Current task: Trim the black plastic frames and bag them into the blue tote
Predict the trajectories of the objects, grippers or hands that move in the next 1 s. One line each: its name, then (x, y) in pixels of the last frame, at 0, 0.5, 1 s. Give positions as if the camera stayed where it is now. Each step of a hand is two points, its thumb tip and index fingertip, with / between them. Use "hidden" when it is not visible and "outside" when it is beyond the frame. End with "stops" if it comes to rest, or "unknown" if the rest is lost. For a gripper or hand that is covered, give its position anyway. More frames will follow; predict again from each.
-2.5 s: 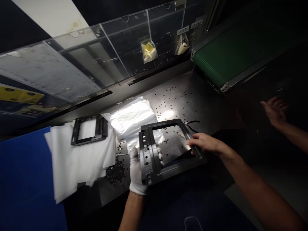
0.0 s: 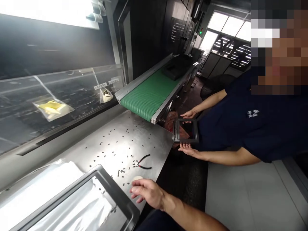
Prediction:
black plastic frame: hidden (79, 216) outside
right hand: (132, 189)/(130, 186) (126, 203)/(126, 190) (127, 223)/(124, 211)

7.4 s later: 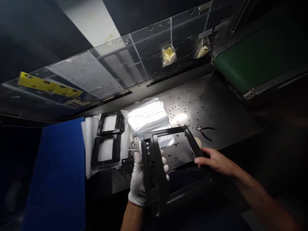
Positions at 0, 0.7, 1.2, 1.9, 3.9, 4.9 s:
black plastic frame: (176, 168) (172, 169) (172, 166) (176, 164) (168, 146) (176, 160)
left hand: (140, 153)/(162, 152) (138, 158)/(154, 155) (136, 154)/(154, 153) (139, 155)/(156, 154) unknown
right hand: (194, 159)/(194, 157) (197, 155)/(194, 157) (197, 150)/(194, 157) (198, 152)/(194, 159) (176, 180)/(175, 147) (190, 194)/(183, 159)

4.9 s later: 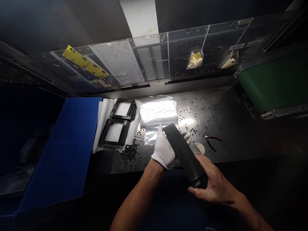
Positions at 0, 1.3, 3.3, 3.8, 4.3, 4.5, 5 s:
black plastic frame: (185, 155) (181, 152) (174, 149) (170, 151) (157, 152) (155, 155) (159, 158)
left hand: (163, 124)/(181, 129) (171, 164)/(201, 182) (162, 128)/(179, 131) (159, 129)/(177, 132) (133, 141)/(153, 137) (127, 147)/(145, 141) (124, 155)/(134, 147)
right hand: (191, 189)/(191, 156) (191, 131)/(177, 134) (186, 177)/(180, 166) (181, 176)/(179, 170) (198, 150)/(198, 140) (210, 148)/(213, 136) (210, 143)/(212, 139)

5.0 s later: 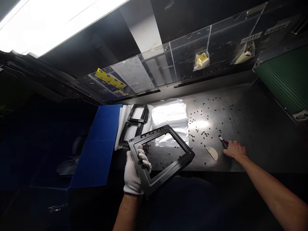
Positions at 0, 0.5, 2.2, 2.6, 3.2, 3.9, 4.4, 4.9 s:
black plastic frame: (161, 157) (157, 153) (164, 148) (172, 147) (176, 158) (181, 154) (175, 145) (163, 147)
red and black cutting pliers: (224, 142) (200, 148) (201, 187) (189, 187) (207, 139) (210, 137) (226, 136) (179, 163)
left hand: (131, 152)/(139, 146) (137, 150)/(135, 143) unknown
right hand: (224, 147)/(227, 143) (199, 150)/(194, 154) (196, 171)/(200, 174) (191, 179)/(191, 174) (203, 147)/(203, 148) (204, 148)/(204, 143) (215, 148)/(219, 138) (190, 174)/(183, 154)

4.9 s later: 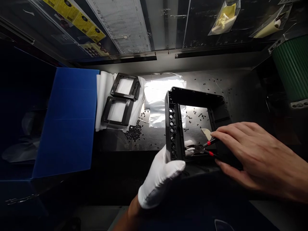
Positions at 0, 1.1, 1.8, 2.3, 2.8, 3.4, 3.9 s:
black plastic frame: (195, 132) (191, 132) (191, 133) (191, 136) (192, 138) (193, 140) (193, 141)
red and black cutting pliers: (205, 149) (199, 153) (197, 156) (197, 159) (198, 161) (197, 162) (208, 161)
left hand: (188, 161)/(193, 141) (202, 167)/(191, 144) (204, 167)/(191, 137) (206, 169)/(199, 147) (204, 174)/(198, 149) (201, 175)/(197, 151) (186, 172)/(186, 150)
right hand: (218, 161)/(209, 139) (210, 164)/(202, 137) (210, 166)/(204, 139) (210, 166)/(206, 146) (210, 170)/(208, 152) (213, 169)/(212, 159) (221, 169)/(213, 146)

